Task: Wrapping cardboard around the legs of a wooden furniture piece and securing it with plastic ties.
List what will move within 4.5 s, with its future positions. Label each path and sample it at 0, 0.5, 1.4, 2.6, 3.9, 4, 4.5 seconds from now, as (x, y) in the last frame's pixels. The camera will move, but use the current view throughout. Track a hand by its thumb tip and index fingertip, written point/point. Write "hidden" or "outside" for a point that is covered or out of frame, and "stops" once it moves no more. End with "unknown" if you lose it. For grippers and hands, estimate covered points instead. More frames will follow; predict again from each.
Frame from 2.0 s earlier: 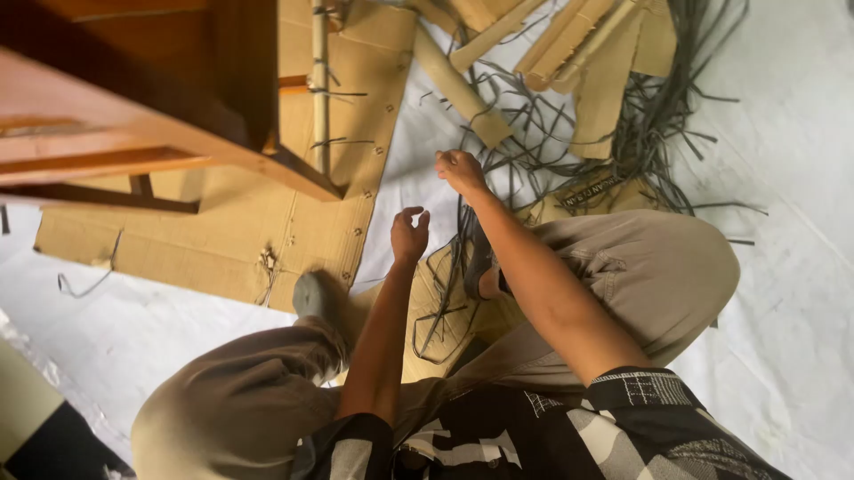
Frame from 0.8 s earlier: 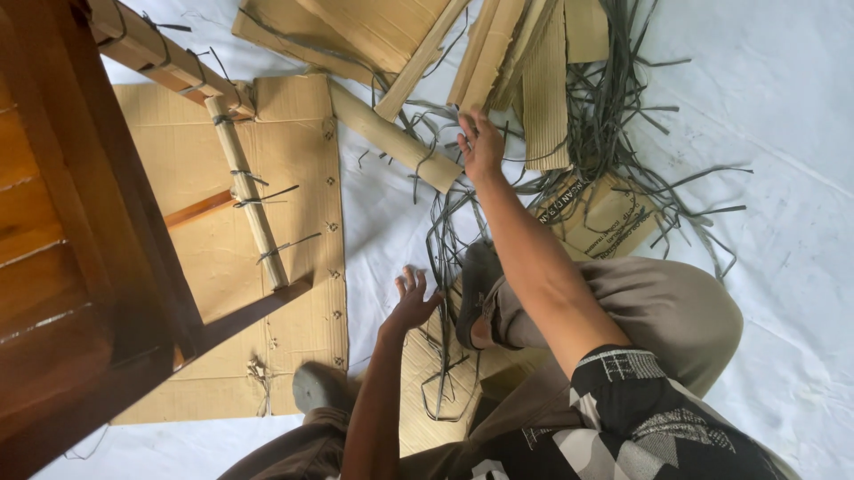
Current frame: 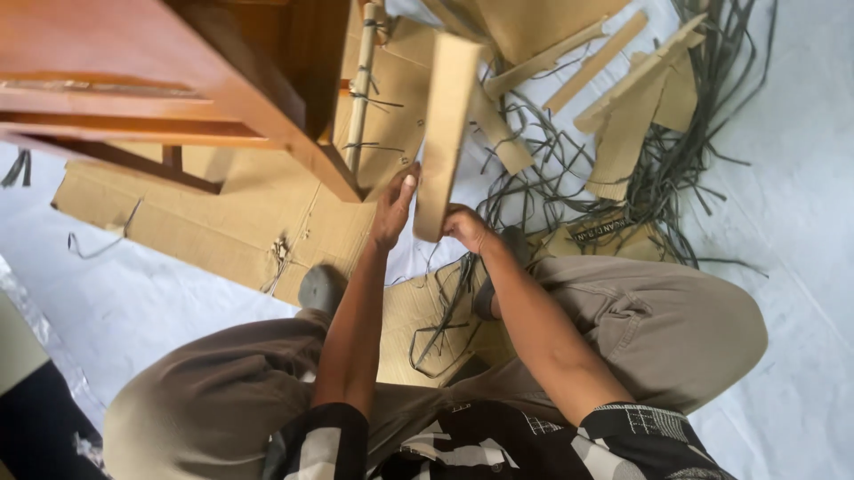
folded cardboard strip: (446, 136) (372, 190) (327, 182) (327, 178) (332, 187) stops
short black plastic tie: hidden hidden hidden hidden (434, 275) (434, 275) (418, 233)
left hand: (412, 174)/(417, 163) (375, 218)/(357, 190) (329, 198)/(279, 175) (351, 191)/(324, 162) (409, 247)/(406, 244) (417, 251)/(415, 248) (416, 230)/(417, 226)
right hand: (447, 229)/(437, 217) (391, 230)/(384, 205) (325, 205)/(333, 165) (336, 201)/(331, 177) (462, 242)/(464, 229) (468, 241)/(473, 237) (419, 243)/(413, 233)

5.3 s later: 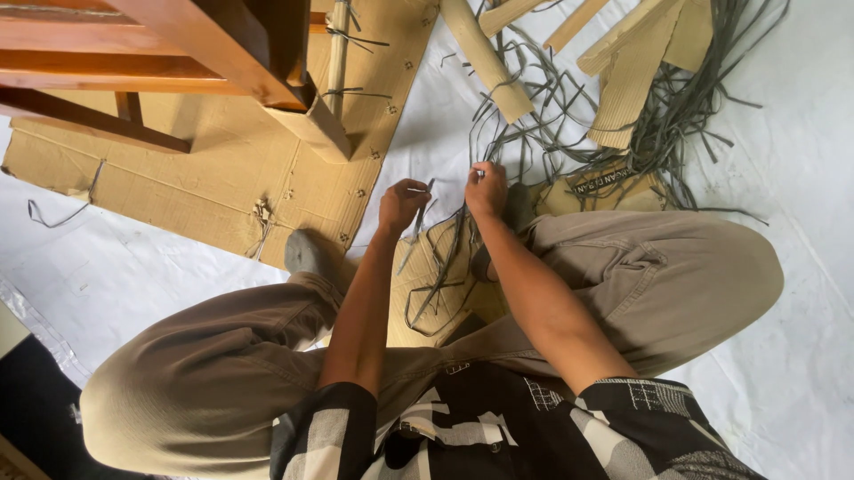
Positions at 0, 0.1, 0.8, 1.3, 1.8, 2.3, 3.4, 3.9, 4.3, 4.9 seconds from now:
folded cardboard strip: (314, 129) (314, 129) (314, 129) (314, 129) (310, 130) (299, 119) (288, 126) (275, 126) (261, 124) (261, 124)
short black plastic tie: (419, 224) (423, 229) (392, 271) stops
black plastic tie: (474, 167) (475, 168) (417, 167) (412, 154) (396, 115) (313, 102) (264, 103) (261, 117) (285, 113) (295, 124)
left hand: (429, 200)/(425, 190) (438, 211)/(436, 198) (404, 164)/(405, 160) (407, 188)/(405, 181) (325, 148)/(289, 144) (329, 113)/(263, 99) (251, 99)/(258, 92) (253, 114)/(257, 112) (259, 123)/(260, 122) (294, 121)/(293, 124)
right hand: (471, 171)/(473, 168) (479, 174)/(480, 169) (418, 194)/(403, 188) (412, 155)/(413, 148) (394, 119)/(391, 106) (322, 112)/(307, 98) (287, 131)/(294, 110) (277, 124)/(289, 102) (312, 111)/(312, 110) (309, 137)/(301, 131)

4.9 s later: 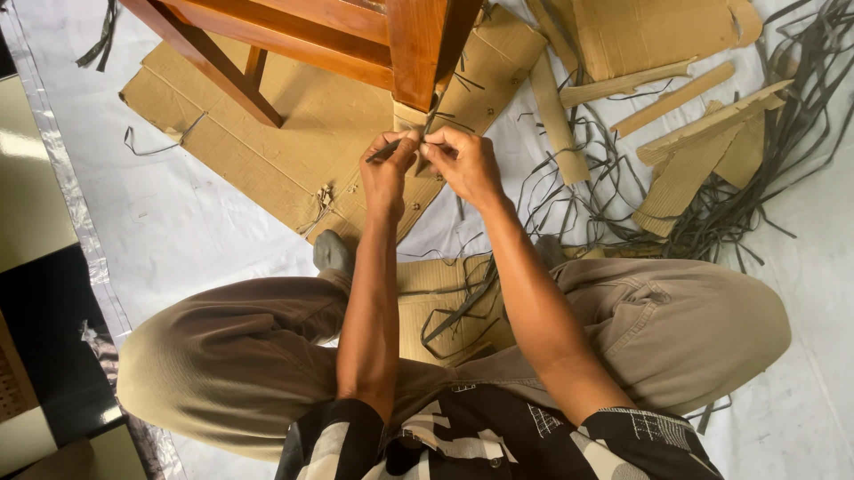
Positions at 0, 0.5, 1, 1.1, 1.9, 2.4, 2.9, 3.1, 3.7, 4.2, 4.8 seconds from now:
left hand: (415, 134)/(410, 136) (418, 136)/(414, 140) (426, 146)/(418, 146) (428, 151)/(420, 149) (424, 142)/(423, 140) (428, 141)/(426, 143) (425, 151)/(422, 150) (424, 154)/(423, 158) (407, 130)/(416, 135) (425, 134)/(426, 133) (410, 145)/(407, 145)
right hand: (427, 150)/(422, 142) (425, 167)/(424, 165) (413, 124)/(412, 138) (413, 129)/(411, 132) (445, 156)/(445, 162) (443, 159)/(446, 149) (435, 143)/(425, 137) (436, 148)/(423, 142) (427, 139)/(430, 141) (430, 141)/(428, 141) (434, 129)/(435, 127)

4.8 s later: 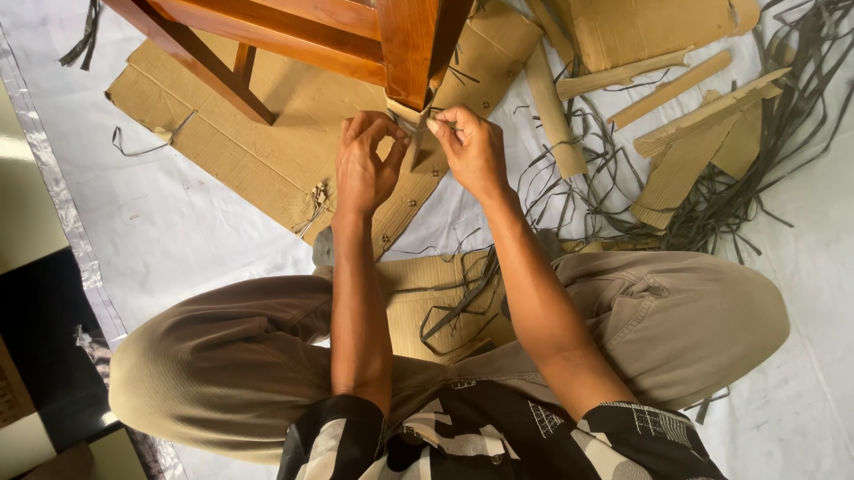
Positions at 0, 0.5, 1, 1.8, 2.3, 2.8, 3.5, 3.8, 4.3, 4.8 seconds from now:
left hand: (407, 141)/(403, 141) (400, 136)/(401, 134) (408, 143)/(416, 139) (424, 149)/(427, 140) (422, 161)/(428, 149) (421, 139)/(414, 129) (421, 132)/(421, 131) (419, 126)/(422, 131) (420, 125)/(423, 130) (427, 143)/(417, 131)
right hand: (431, 125)/(432, 123) (447, 104)/(453, 105) (450, 109)/(451, 115) (435, 132)/(434, 131) (423, 131)/(422, 132) (431, 135)/(424, 130) (427, 135)/(427, 132) (431, 132)/(438, 127) (431, 131)/(426, 128) (434, 136)/(427, 134)

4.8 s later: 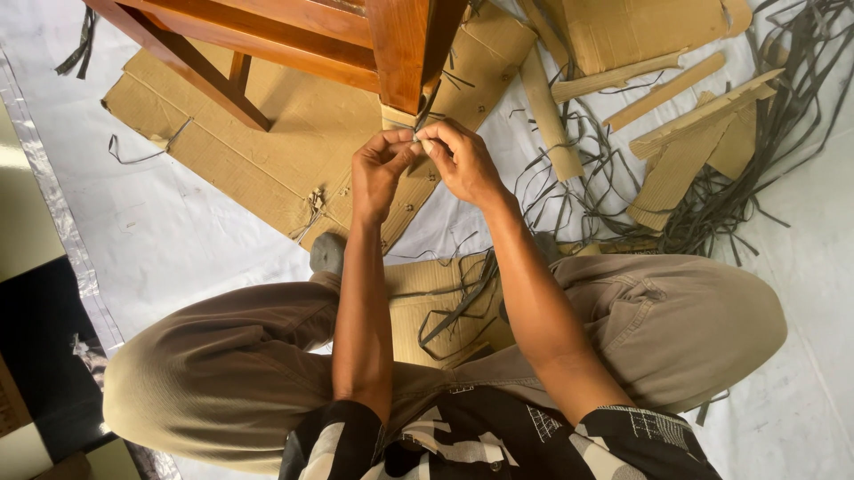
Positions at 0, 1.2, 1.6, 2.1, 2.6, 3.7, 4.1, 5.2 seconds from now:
folded cardboard strip: (399, 120) (399, 120) (399, 120) (395, 128) (402, 131) (384, 143) stops
left hand: (420, 148)/(410, 136) (413, 149)/(411, 154) (408, 138)/(406, 144) (417, 134)/(374, 113) (428, 136)/(374, 126) (553, 257)/(549, 251) (557, 267)/(551, 260) (542, 285)/(542, 277)
right hand: (427, 141)/(420, 139) (435, 108)/(439, 110) (426, 110)/(431, 110) (423, 133)/(421, 110) (432, 144)/(430, 123) (595, 259)/(602, 260) (590, 269)/(595, 265) (617, 267)/(618, 260)

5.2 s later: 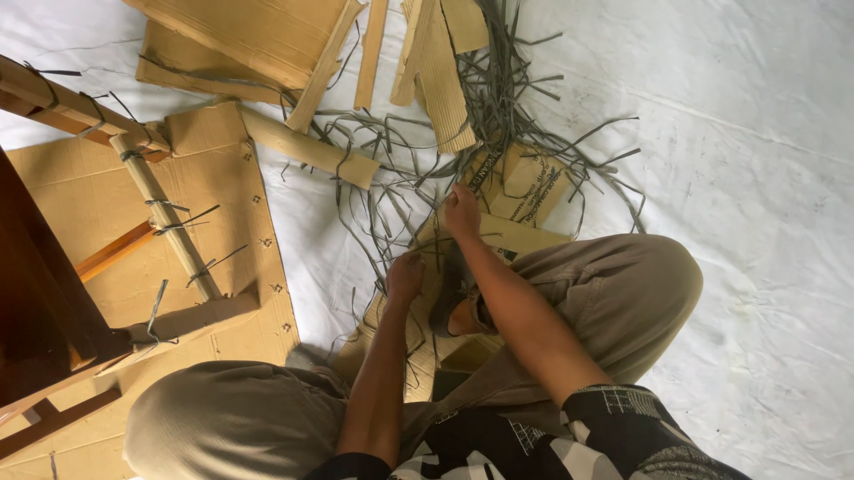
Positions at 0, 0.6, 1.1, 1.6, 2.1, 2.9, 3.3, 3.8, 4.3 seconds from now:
black plastic tie: (430, 237) (372, 232) (295, 254) (211, 338) (134, 386) (103, 377) (113, 389) (156, 363) (169, 360)
left hand: (421, 263)/(418, 254) (362, 229)/(372, 232) (259, 263)/(263, 262) (198, 344)/(209, 347) (124, 397)/(133, 390) (64, 393)/(71, 363) (105, 379)/(108, 371) (141, 387)/(153, 379) (172, 356)/(177, 353)
right hand: (453, 195)/(453, 185) (374, 239)/(374, 230) (341, 235)/(349, 238) (221, 327)/(219, 328) (223, 286)/(232, 280) (133, 331)/(127, 340) (106, 352)/(109, 352) (161, 336)/(159, 334) (185, 362)/(183, 360)

